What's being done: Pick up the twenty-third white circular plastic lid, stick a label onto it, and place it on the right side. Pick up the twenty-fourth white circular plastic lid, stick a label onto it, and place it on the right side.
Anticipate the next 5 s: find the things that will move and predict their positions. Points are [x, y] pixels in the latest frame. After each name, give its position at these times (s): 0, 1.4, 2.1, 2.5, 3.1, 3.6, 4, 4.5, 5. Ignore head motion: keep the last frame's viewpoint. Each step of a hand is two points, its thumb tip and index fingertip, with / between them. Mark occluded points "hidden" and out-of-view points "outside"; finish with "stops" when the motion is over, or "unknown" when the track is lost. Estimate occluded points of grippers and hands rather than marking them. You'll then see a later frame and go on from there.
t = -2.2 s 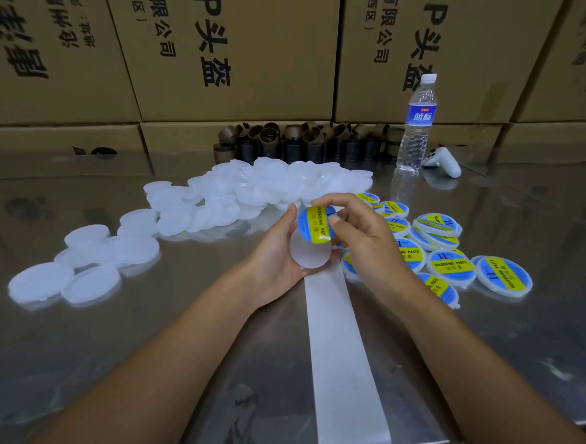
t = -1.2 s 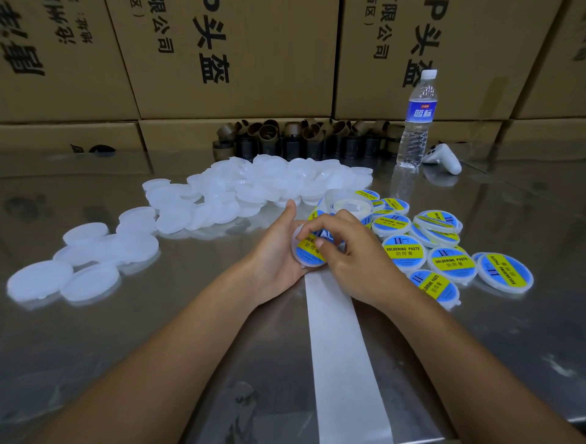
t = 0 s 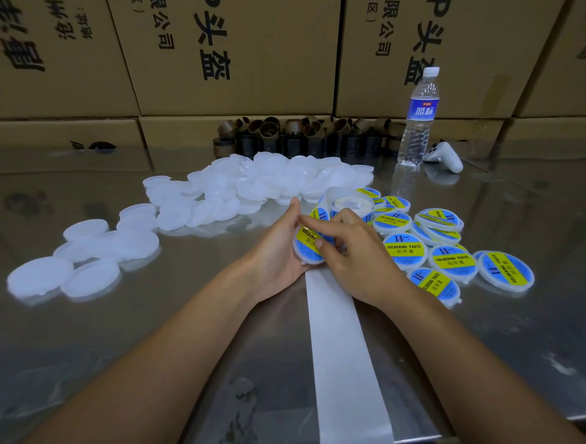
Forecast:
white round plastic lid: [313, 243] [318, 232] [322, 227] [320, 226] [325, 215] [405, 206] [391, 216] [391, 216] hidden
white round plastic lid: [201, 213] [201, 213] [201, 213] [201, 213] [201, 213] [202, 213] [202, 212] [210, 214] [241, 200]
round blue and yellow label: [313, 243] [318, 232] [322, 227] [320, 226] [325, 215] [405, 205] [391, 215] [391, 215] hidden
left hand: [300, 198]/[344, 217] [322, 225]/[334, 219] [320, 230]/[329, 220] [330, 236]/[330, 217] [315, 214]/[325, 206] [243, 199]/[246, 193] [223, 211]/[218, 204] [217, 225]/[218, 208] [251, 191]/[258, 189]
right hand: [316, 234]/[295, 206] [326, 214]/[327, 222] [335, 213]/[328, 207] [331, 213]/[329, 210] [336, 207]/[335, 202] [409, 200]/[416, 199] [415, 202]/[418, 192] [401, 198]/[403, 186] [392, 198]/[392, 189]

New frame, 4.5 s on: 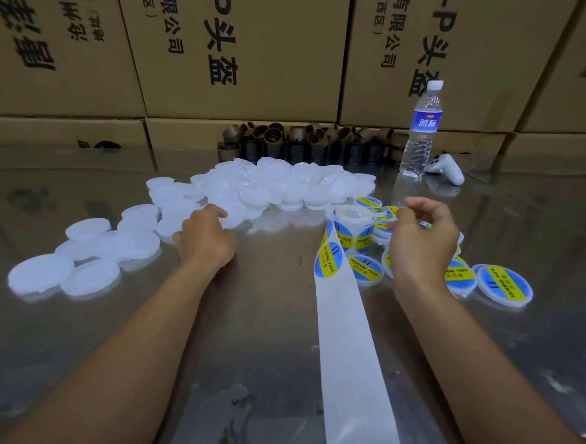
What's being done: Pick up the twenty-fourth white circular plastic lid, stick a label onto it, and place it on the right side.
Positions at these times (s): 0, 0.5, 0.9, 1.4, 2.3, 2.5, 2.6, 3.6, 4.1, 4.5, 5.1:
white round plastic lid: [212, 218] [244, 205] [308, 209] [309, 222] [293, 234] [293, 243] [298, 252] [295, 255] [297, 254] [292, 246] [291, 246]
round blue and yellow label: [329, 259] [329, 259] [329, 259] [329, 259] [339, 248] [340, 244] [338, 243] [326, 244] [329, 243] [328, 246] [340, 158]
label roll with white backing strip: [340, 301] [340, 301] [340, 301] [340, 301] [352, 296] [349, 294] [347, 292] [334, 295] [334, 292] [328, 288] [332, 286]
left hand: [219, 228]/[220, 212] [254, 197]/[260, 195] [287, 191]/[308, 191] [314, 200]/[332, 207] [300, 219]/[309, 212] [303, 221]/[312, 219] [313, 220]/[329, 231] [316, 226]/[327, 233] [317, 225]/[330, 233] [310, 221]/[317, 228] [310, 220]/[312, 227]
right hand: [402, 209]/[404, 198] [393, 209]/[394, 200] [343, 205]/[337, 197] [321, 217]/[315, 217] [342, 230]/[345, 209] [344, 228]/[348, 205] [341, 227]/[345, 206] [321, 229]/[318, 217] [324, 228]/[323, 218] [336, 204]/[330, 236] [318, 215]/[327, 166]

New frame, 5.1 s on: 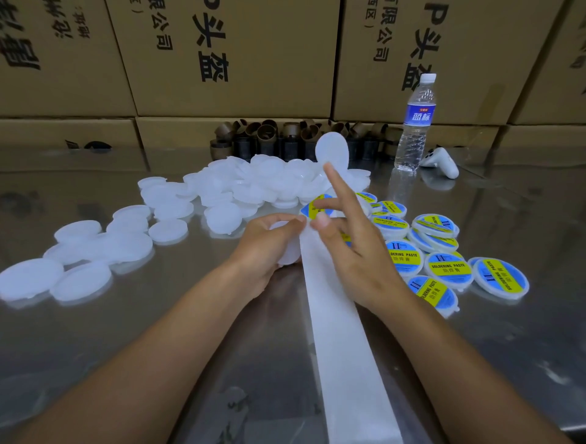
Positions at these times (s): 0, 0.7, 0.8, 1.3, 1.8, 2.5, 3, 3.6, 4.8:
white round plastic lid: [286, 244] [285, 227] [300, 234] [313, 249] [310, 247] [310, 251] stops
round blue and yellow label: [332, 153] [341, 157] [342, 158] [348, 160] [335, 189] [315, 248] [312, 250] stops
label roll with white backing strip: [328, 284] [330, 300] stops
left hand: [305, 217]/[307, 224] [284, 191]/[297, 204] [291, 192]/[322, 210] [304, 203]/[332, 230] [296, 203]/[330, 225] [298, 206]/[345, 230] [297, 205]/[341, 231] [300, 205]/[348, 233] [298, 208]/[345, 233]
right hand: [312, 212]/[320, 162] [312, 213]/[320, 173] [321, 208]/[322, 173] [346, 197]/[351, 165] [340, 202]/[345, 174] [315, 232]/[293, 235] [314, 238]/[291, 245] [312, 241]/[293, 248] [310, 242]/[286, 227]

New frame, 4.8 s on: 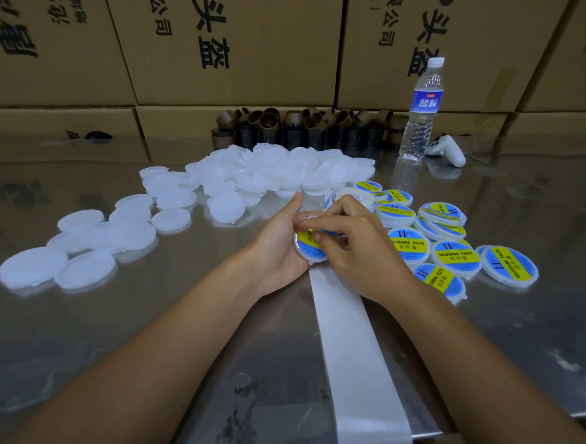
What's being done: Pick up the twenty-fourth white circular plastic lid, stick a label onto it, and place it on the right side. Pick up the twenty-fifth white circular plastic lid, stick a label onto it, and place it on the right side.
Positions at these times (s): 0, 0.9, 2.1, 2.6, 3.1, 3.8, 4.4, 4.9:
white round plastic lid: [315, 240] [317, 241] [328, 217] [326, 212] [326, 206] [379, 180] [395, 208] [401, 205]
white round plastic lid: [226, 206] [226, 206] [226, 206] [226, 206] [226, 206] [226, 206] [233, 208] [286, 185]
round blue and yellow label: [315, 240] [317, 241] [328, 217] [326, 212] [326, 206] [379, 180] [395, 207] [401, 204]
left hand: [303, 195]/[351, 221] [325, 222]/[347, 219] [335, 220]/[341, 217] [326, 206]/[336, 213] [320, 202]/[329, 202] [274, 192]/[272, 186] [246, 215]/[235, 194] [297, 199]/[274, 153]
right hand: [315, 229]/[291, 215] [318, 229]/[316, 188] [337, 196]/[337, 208] [341, 197]/[336, 204] [336, 199]/[329, 184] [380, 186]/[387, 166] [407, 202]/[410, 211] [380, 188]/[378, 182]

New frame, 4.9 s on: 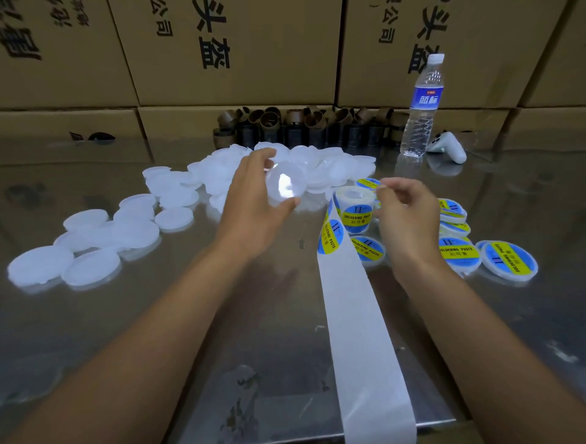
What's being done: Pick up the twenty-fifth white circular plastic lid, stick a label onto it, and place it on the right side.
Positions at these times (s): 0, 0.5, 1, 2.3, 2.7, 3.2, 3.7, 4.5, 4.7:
white round plastic lid: [286, 182] [323, 198] [302, 205] [297, 231] [297, 235] [297, 235] [294, 234] [286, 228] [287, 224]
round blue and yellow label: [331, 236] [331, 236] [331, 236] [333, 219] [332, 221] [333, 222] [329, 223] [351, 137] [350, 144]
label roll with white backing strip: [346, 285] [346, 285] [346, 285] [344, 273] [338, 274] [339, 274] [335, 274] [345, 271] [350, 283]
left hand: [298, 196]/[274, 152] [325, 182]/[315, 166] [307, 180]/[319, 179] [317, 209]/[322, 212] [317, 205]/[327, 219] [316, 207]/[328, 218] [312, 205]/[319, 217] [305, 209]/[307, 209] [298, 195]/[300, 199]
right hand: [380, 185]/[377, 179] [334, 194]/[332, 191] [333, 194]/[340, 194] [329, 214]/[327, 191] [326, 217]/[327, 196] [327, 216]/[328, 200] [325, 209]/[326, 207] [361, 164]/[346, 144] [355, 168]/[344, 149]

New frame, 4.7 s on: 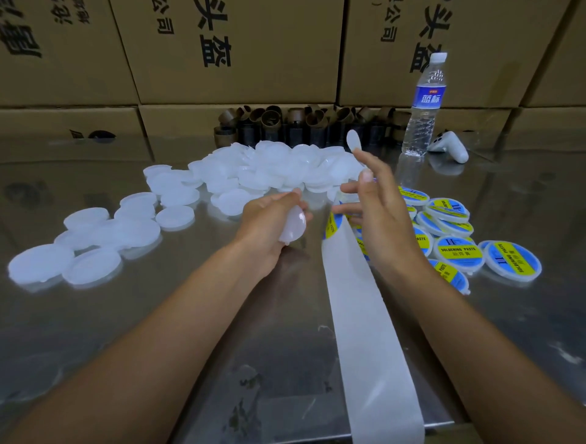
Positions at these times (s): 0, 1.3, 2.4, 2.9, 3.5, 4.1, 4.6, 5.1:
white round plastic lid: [289, 223] [315, 229] [317, 231] [319, 230] [322, 227] [328, 208] [332, 201] [335, 200]
round blue and yellow label: [353, 142] [320, 227] [320, 230] [320, 230] [322, 227] [329, 207] [332, 201] [334, 200]
left hand: [300, 194]/[302, 198] [297, 177]/[348, 204] [303, 176]/[352, 209] [300, 172]/[357, 205] [328, 200]/[346, 200] [324, 185]/[343, 185] [330, 192]/[342, 192] [345, 212]/[341, 194]
right hand: [358, 167]/[348, 148] [329, 213]/[302, 212] [324, 218]/[298, 214] [322, 215]/[295, 201] [335, 199]/[340, 168] [343, 187]/[336, 196] [334, 189]/[333, 197] [351, 184]/[348, 193]

